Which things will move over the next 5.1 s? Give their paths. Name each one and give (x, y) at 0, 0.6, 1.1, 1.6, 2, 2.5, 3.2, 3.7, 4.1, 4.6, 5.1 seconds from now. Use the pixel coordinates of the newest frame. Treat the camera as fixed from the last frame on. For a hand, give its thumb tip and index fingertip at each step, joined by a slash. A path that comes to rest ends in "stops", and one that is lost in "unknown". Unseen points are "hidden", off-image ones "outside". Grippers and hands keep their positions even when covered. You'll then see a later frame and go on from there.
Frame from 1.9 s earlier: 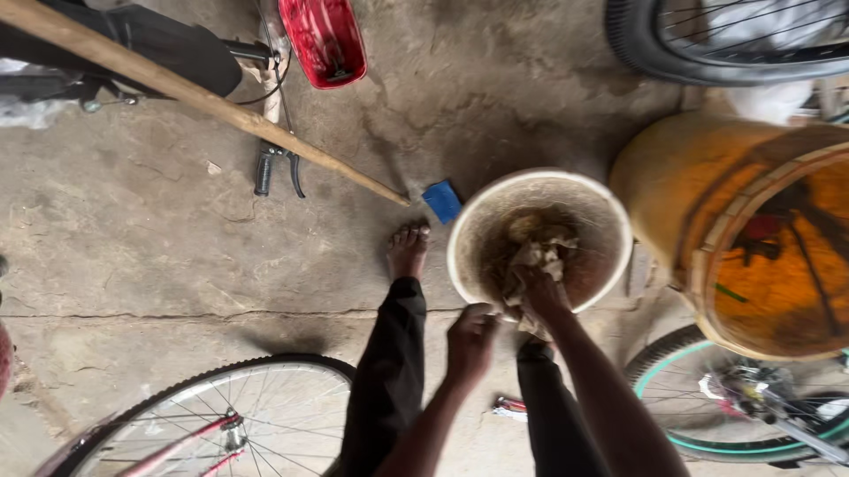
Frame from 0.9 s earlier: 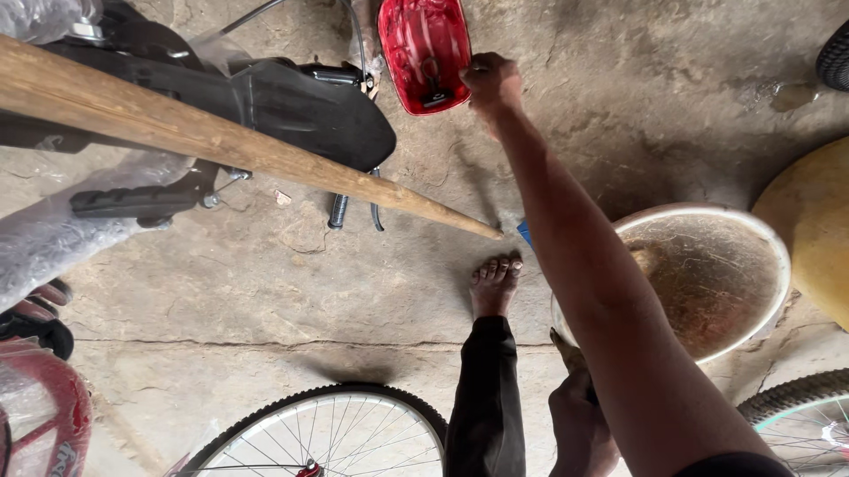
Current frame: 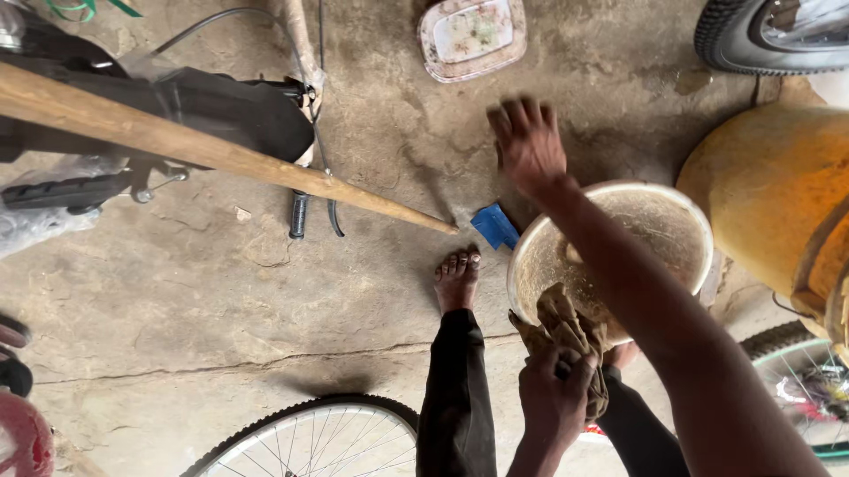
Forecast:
red plastic grease tub: (472, 34) (505, 64) (767, 344) outside hidden outside outside outside outside outside outside
dirty brown rag: (565, 338) (568, 329) (574, 339) outside outside outside outside outside outside outside outside
left hand: (595, 355)/(584, 372) (604, 357)/(587, 358) (593, 355)/(581, 355) outside outside outside outside outside outside outside outside
right hand: (503, 135)/(494, 110) (505, 119)/(528, 40) (762, 400)/(794, 309) outside outside outside outside outside outside outside outside

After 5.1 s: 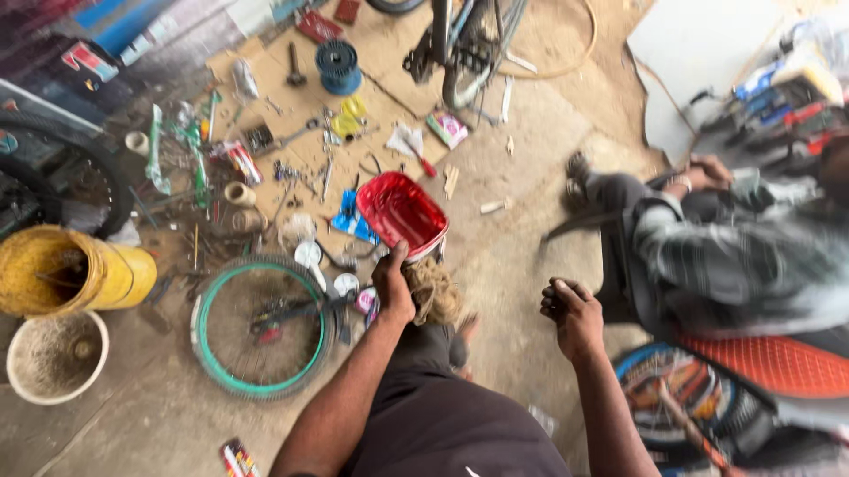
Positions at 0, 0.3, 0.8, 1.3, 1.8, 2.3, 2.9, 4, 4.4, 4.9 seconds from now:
red plastic grease tub: (402, 215) (411, 147) (380, 87) (364, 84) (354, 110) (397, 213) (430, 222) (318, 127) (313, 50) (338, 58)
dirty brown rag: (432, 291) (450, 210) (438, 126) (429, 104) (419, 119) (441, 209) (454, 220) (370, 160) (377, 81) (400, 95)
red-handled screwdriver: (422, 160) (422, 160) (422, 160) (422, 160) (422, 160) (422, 160) (420, 160) (443, 37) (459, 21) (459, 11)
left hand: (399, 243)/(408, 248) (414, 169)/(415, 165) (391, 107)/(399, 105) (382, 97)/(385, 102) (375, 124)/(376, 124) (415, 216)/(415, 220) (438, 224)/(446, 229) (339, 148)/(330, 143) (332, 72)/(335, 69) (352, 78)/(360, 76)
right hand: (559, 284)/(552, 282) (545, 208)/(538, 212) (491, 52)/(480, 59) outside outside (458, 187)/(458, 187) (419, 172)/(424, 161) (457, 47)/(454, 27) (468, 14)/(456, 1) (465, 0)/outside

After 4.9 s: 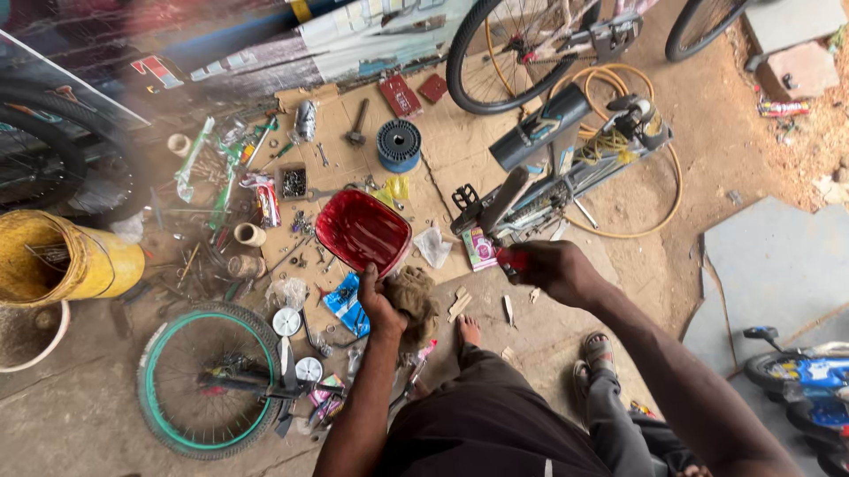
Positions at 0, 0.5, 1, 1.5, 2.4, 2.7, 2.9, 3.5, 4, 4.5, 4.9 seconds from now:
red plastic grease tub: (363, 233) (386, 228) (382, 233) (362, 250) (367, 258) (377, 267) (372, 263) (375, 152) (428, 85) stops
dirty brown rag: (413, 299) (438, 296) (429, 300) (412, 321) (407, 332) (405, 349) (405, 346) (468, 221) (525, 183) stops
red-handled screwdriver: (512, 258) (490, 259) (512, 252) (511, 238) (484, 281) (490, 242) (545, 248) (630, 178) (626, 117) (624, 116) (615, 120)
left hand: (367, 266)/(381, 254) (389, 263)/(406, 250) (386, 270)/(402, 256) (367, 286)/(381, 270) (372, 302)/(379, 283) (376, 316)/(382, 290) (372, 315)/(382, 291) (417, 192)/(417, 185) (460, 127)/(459, 117) (454, 134)/(455, 125) (452, 138)/(450, 128)
right hand: (521, 263)/(519, 249) (494, 273)/(495, 252) (531, 262)/(530, 236) (528, 245)/(528, 230) (469, 304)/(474, 299) (480, 261)/(481, 249) (525, 253)/(526, 234) (629, 190)/(620, 181) (629, 142)/(627, 119) (623, 150)/(616, 125) (611, 158)/(604, 135)

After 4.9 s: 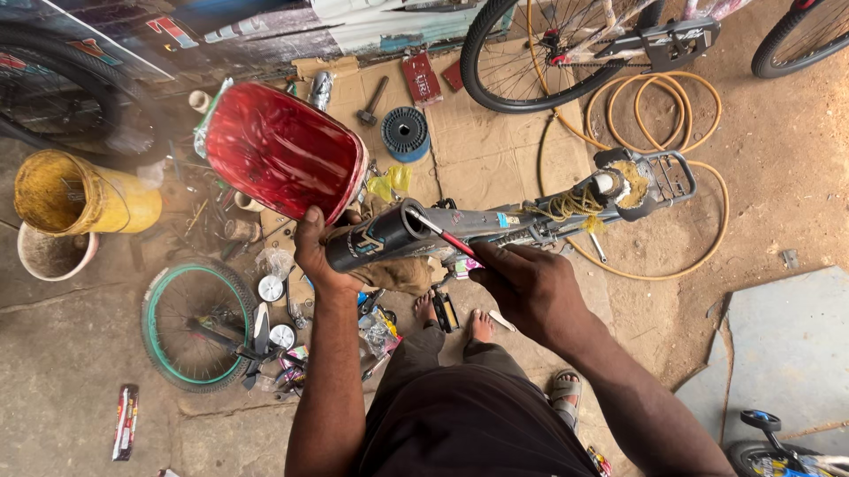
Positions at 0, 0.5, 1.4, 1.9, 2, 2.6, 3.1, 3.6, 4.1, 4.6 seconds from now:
red-handled screwdriver: (464, 248) (475, 232) (649, 170) (588, 175) (567, 158) (530, 68) (592, 163) (601, 168) (579, 145) (593, 159)
left hand: (311, 214)/(326, 195) (309, 212)/(323, 196) (309, 220)/(311, 197) (313, 219)/(309, 193) (312, 219)/(308, 190) (319, 220)/(318, 191) stops
right hand: (475, 277)/(474, 248) (472, 265)/(473, 241) (588, 168)/(582, 172) (511, 201)/(483, 177) (502, 191)/(469, 178) (469, 167)/(430, 156) (486, 217)/(471, 211) (486, 228)/(467, 220) (487, 203)/(459, 184) (481, 215)/(477, 208)

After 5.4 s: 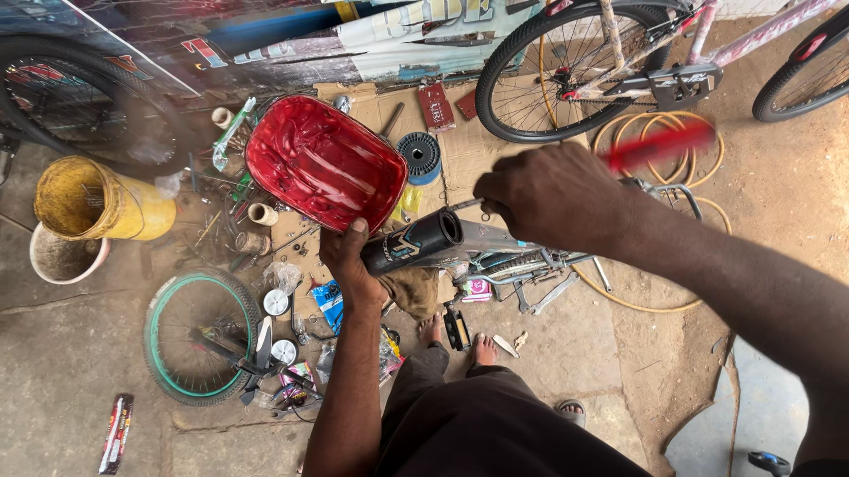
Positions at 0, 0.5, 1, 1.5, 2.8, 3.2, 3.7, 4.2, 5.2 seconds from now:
red-handled screwdriver: (608, 163) (574, 188) (605, 169) (610, 195) (567, 145) (592, 170) (587, 192) (594, 214) (591, 240)
right hand: (491, 200)/(494, 203) (506, 236)/(512, 231) (518, 223)/(499, 203) (508, 244)/(494, 226) (491, 216)/(485, 208) (501, 238)/(498, 227) (499, 236)/(496, 226) (503, 234)/(491, 223) (489, 246)/(486, 236)

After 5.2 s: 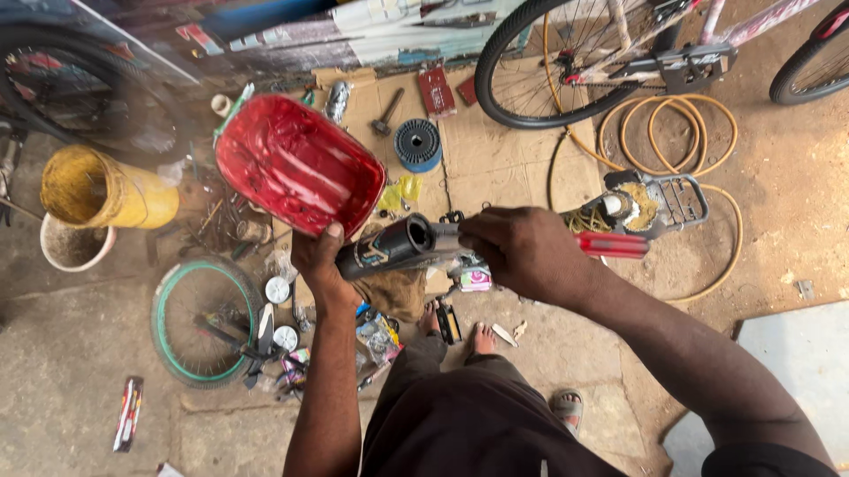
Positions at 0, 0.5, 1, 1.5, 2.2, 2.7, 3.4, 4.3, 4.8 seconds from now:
red-handled screwdriver: (568, 242) (571, 247) (563, 245) (557, 254) (555, 260) (556, 262) (533, 267) (518, 263) (537, 204)
right hand: (463, 248)/(460, 237) (469, 259)/(464, 255) (469, 246)/(462, 235) (458, 242)/(451, 235) (461, 249)/(441, 228) (457, 246)/(437, 224) (453, 250)/(435, 230) (458, 246)/(429, 214) (464, 227)/(431, 203)

